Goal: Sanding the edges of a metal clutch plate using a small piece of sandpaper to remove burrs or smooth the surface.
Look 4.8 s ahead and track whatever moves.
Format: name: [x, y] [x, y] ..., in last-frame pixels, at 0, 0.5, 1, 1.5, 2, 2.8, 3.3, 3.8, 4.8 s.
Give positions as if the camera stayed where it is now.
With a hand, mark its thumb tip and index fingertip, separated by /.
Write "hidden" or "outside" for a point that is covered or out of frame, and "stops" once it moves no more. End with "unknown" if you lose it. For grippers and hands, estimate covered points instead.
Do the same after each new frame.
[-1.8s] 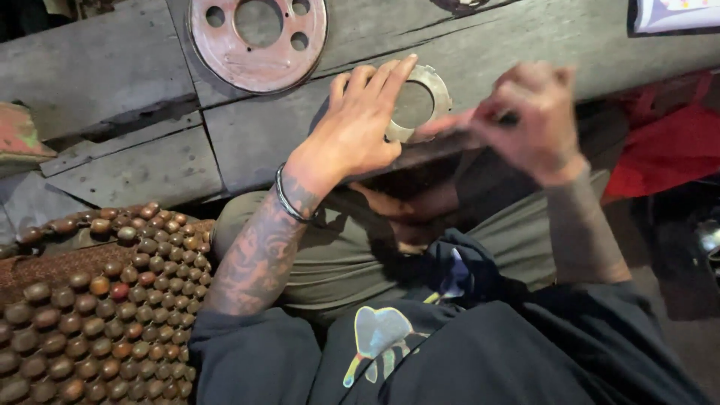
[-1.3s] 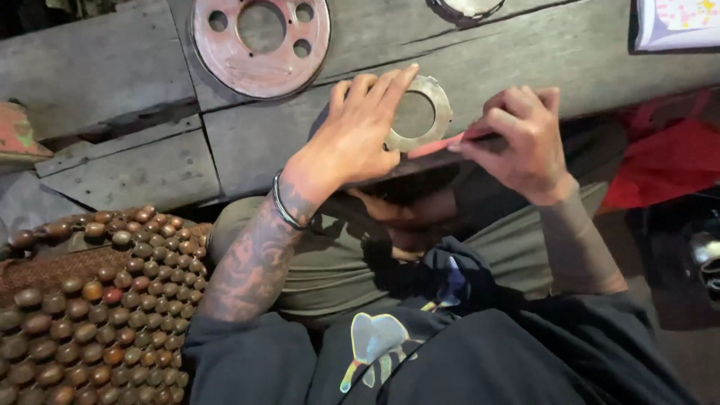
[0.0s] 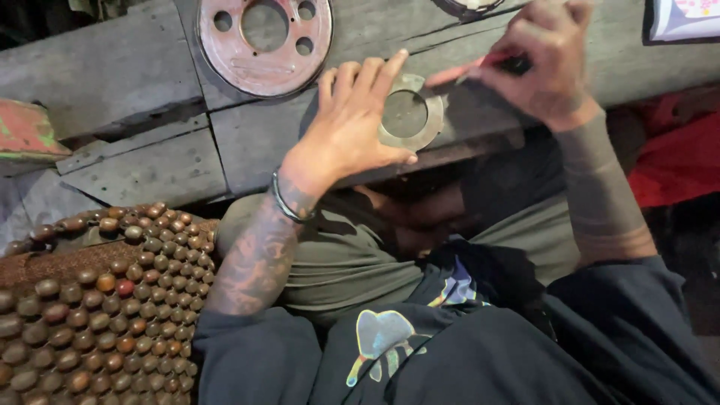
thin metal clutch plate ring: [405, 113] [406, 111] [402, 110] [396, 115] [387, 113] [383, 108] [386, 111] stops
pink-red sanding stick: [466, 70] [464, 71] [455, 78] [446, 100] [438, 90] [430, 117] [444, 88] [446, 88] [442, 103]
left hand: [406, 159]/[401, 51] [399, 155]/[411, 58] [413, 153]/[406, 56] [392, 154]/[405, 57] [391, 152]/[400, 63] [405, 162]/[388, 61] [393, 160]/[390, 60] [387, 159]/[388, 64] [408, 155]/[388, 59]
right hand: [470, 77]/[495, 68] [466, 83]/[490, 72] [463, 85]/[483, 73] [455, 92]/[474, 81] [449, 97]/[464, 86] [438, 105]/[455, 93] [448, 92]/[462, 83] [451, 100]/[466, 84] [453, 104]/[467, 92]

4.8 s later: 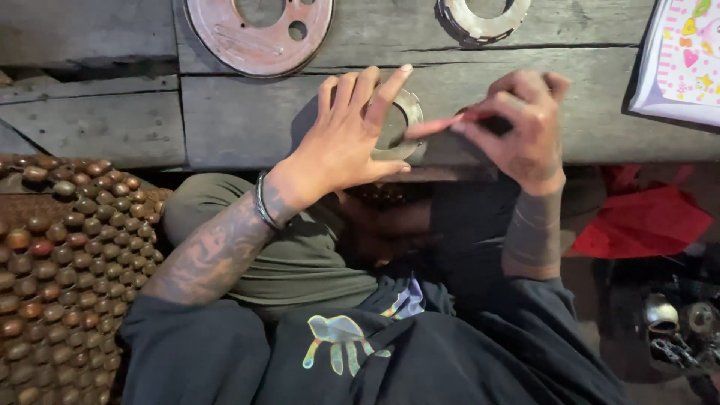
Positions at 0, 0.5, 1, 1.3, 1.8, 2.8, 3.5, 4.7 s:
pink-red sanding stick: [446, 124] [438, 140] [443, 127] [444, 133] [454, 115] [441, 136] [453, 122] [439, 144]
left hand: [402, 168]/[400, 69] [389, 174]/[416, 79] [379, 168]/[414, 77] [386, 170]/[400, 70] [383, 168]/[402, 72] [382, 168]/[399, 72] stops

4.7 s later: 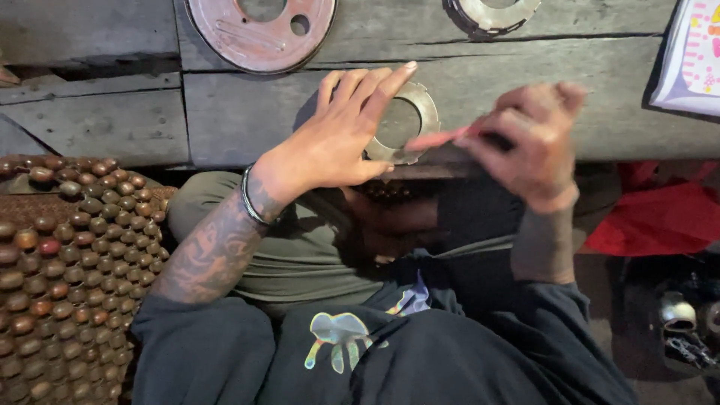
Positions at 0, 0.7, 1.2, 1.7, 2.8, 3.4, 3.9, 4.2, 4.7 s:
pink-red sanding stick: [449, 137] [446, 143] [477, 110] [441, 141] [448, 142] [472, 123] [442, 150] [464, 130] [433, 159]
right hand: [461, 129]/[479, 124] [461, 136]/[478, 130] [484, 114]/[502, 111] [455, 142]/[468, 135] [459, 142]/[476, 138] [484, 125]/[498, 123] [455, 144]/[473, 143] [471, 132]/[489, 127] [447, 152]/[463, 146]

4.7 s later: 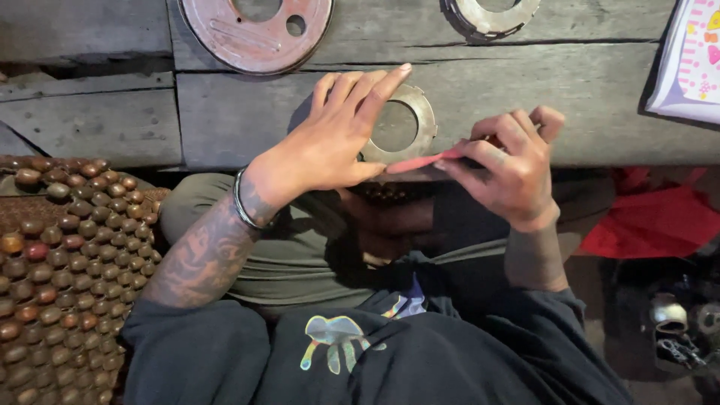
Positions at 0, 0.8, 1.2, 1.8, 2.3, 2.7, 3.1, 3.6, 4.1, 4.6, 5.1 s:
pink-red sanding stick: [431, 160] [441, 151] [449, 146] [448, 148] [439, 154] [454, 134] [452, 133] [458, 136] [436, 154] [466, 122] [442, 145]
right hand: [445, 153]/[461, 147] [457, 142]/[475, 139] [460, 140]/[481, 136] [457, 151]/[476, 143] [455, 149]/[472, 141] [470, 139]/[483, 131] [463, 138]/[479, 135] [465, 141]/[481, 133] [455, 149]/[470, 143] [472, 129]/[491, 122] [456, 143]/[471, 137]

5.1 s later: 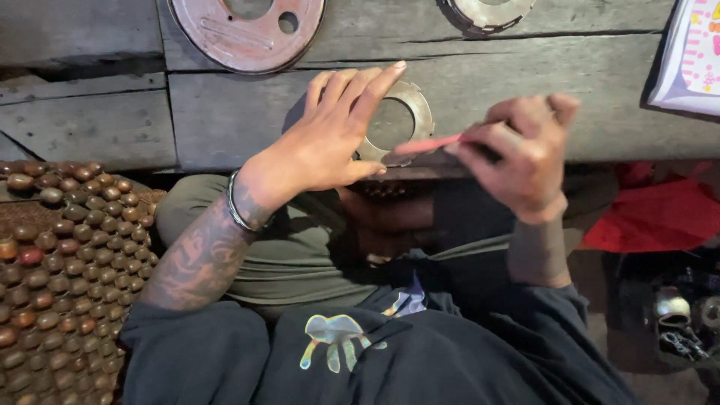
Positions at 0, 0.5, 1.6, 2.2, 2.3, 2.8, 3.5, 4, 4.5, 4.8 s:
pink-red sanding stick: [439, 143] [452, 137] [459, 134] [442, 149] [462, 132] [431, 160] [428, 162] [459, 125] [452, 142] [466, 122]
left hand: [376, 170]/[395, 67] [378, 170]/[396, 68] [377, 169]/[396, 67] [379, 170]/[396, 68] [377, 170]/[396, 70] [376, 169]/[395, 69] [374, 168]/[394, 68] [381, 172]/[397, 68] [381, 176]/[398, 70] [412, 178]/[402, 70]
right hand: [454, 141]/[468, 134] [464, 137]/[481, 129] [466, 140]/[482, 129] [457, 144]/[472, 137] [468, 137]/[484, 127] [448, 153]/[463, 145] [441, 153]/[458, 147] [469, 134]/[483, 125] [464, 144]/[480, 136] [476, 128]/[492, 121]

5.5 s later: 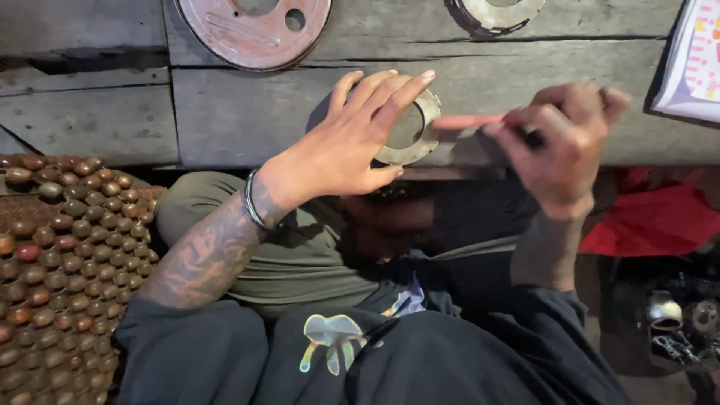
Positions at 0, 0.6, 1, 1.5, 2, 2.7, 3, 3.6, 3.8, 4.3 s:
pink-red sanding stick: [476, 120] [471, 123] [476, 119] [445, 150] [448, 144] [446, 146] [434, 159] [464, 125] [442, 144] [477, 118]
left hand: [395, 169]/[424, 76] [401, 171]/[414, 67] [390, 169]/[418, 71] [384, 169]/[421, 78] [375, 166]/[424, 82] [385, 161]/[413, 64] [381, 159]/[410, 65] [363, 155]/[415, 67] [361, 152]/[416, 71] [399, 169]/[414, 70]
right hand: [481, 127]/[501, 121] [484, 129]/[500, 121] [489, 126]/[505, 120] [462, 146]/[480, 140] [464, 137]/[481, 134] [464, 140]/[482, 136] [451, 150]/[470, 146] [470, 132]/[486, 125] [457, 136]/[476, 134] [479, 124]/[504, 118]

